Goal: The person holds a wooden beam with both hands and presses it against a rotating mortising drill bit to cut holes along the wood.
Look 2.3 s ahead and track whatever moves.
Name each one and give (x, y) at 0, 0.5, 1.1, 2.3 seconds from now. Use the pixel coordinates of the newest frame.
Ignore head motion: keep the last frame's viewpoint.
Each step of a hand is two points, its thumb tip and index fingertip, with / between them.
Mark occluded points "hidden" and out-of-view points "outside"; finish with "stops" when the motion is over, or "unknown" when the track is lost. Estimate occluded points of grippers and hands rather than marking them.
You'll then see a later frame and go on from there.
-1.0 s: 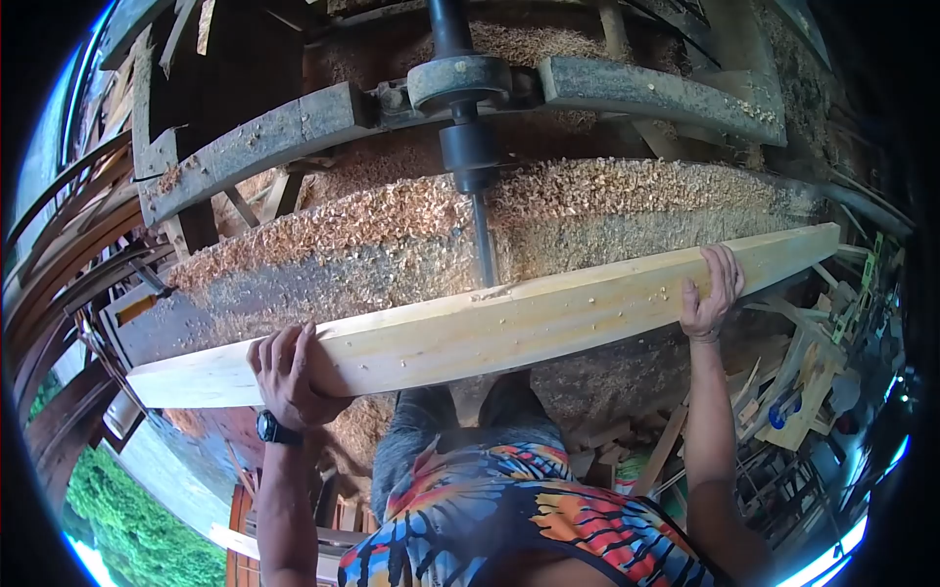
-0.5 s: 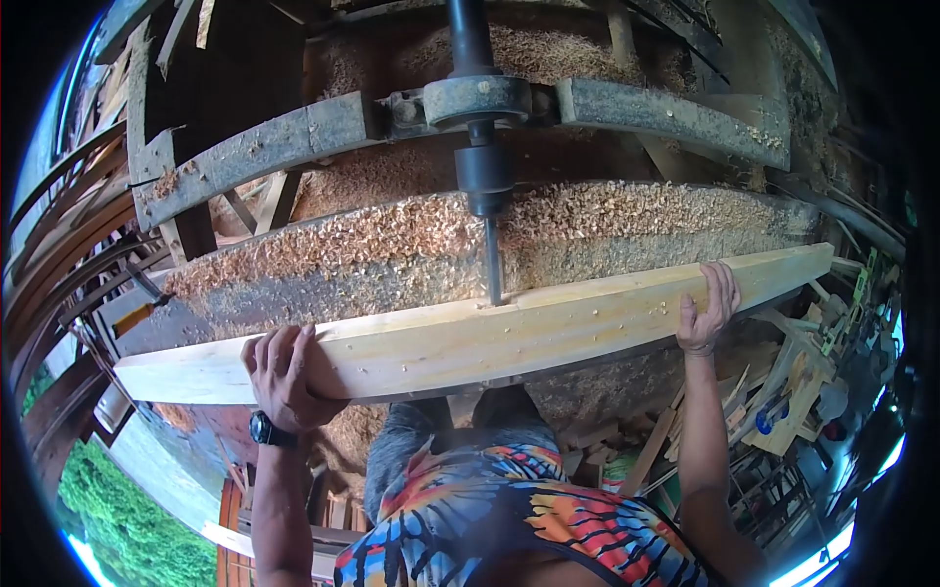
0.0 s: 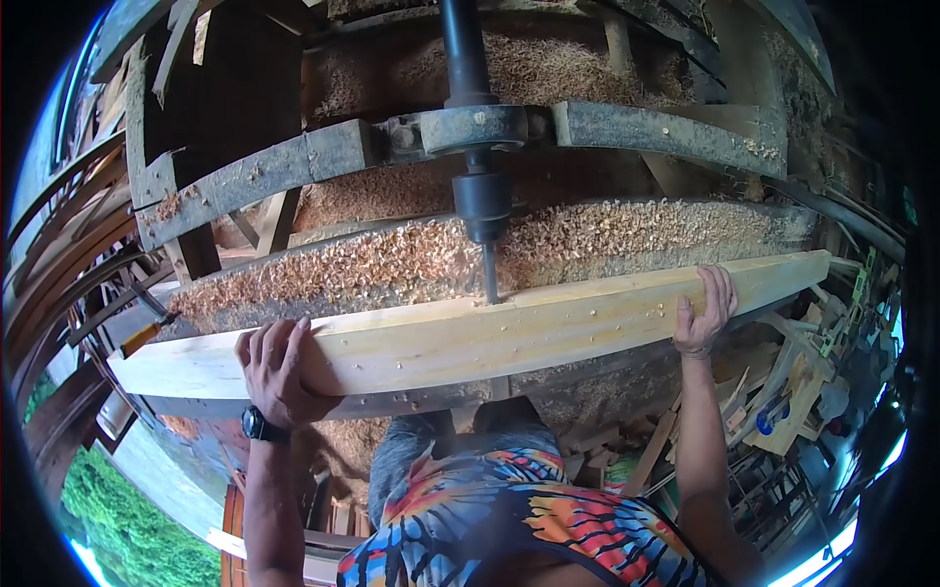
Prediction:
long pale wooden beam: (493, 339) (491, 319) stops
left hand: (333, 380)/(306, 318) (323, 360)/(300, 293) (334, 364)/(302, 299) (338, 363)/(307, 294)
right hand: (682, 295)/(703, 266) (687, 282)/(706, 255) (687, 276)/(709, 243) (691, 274)/(711, 248)

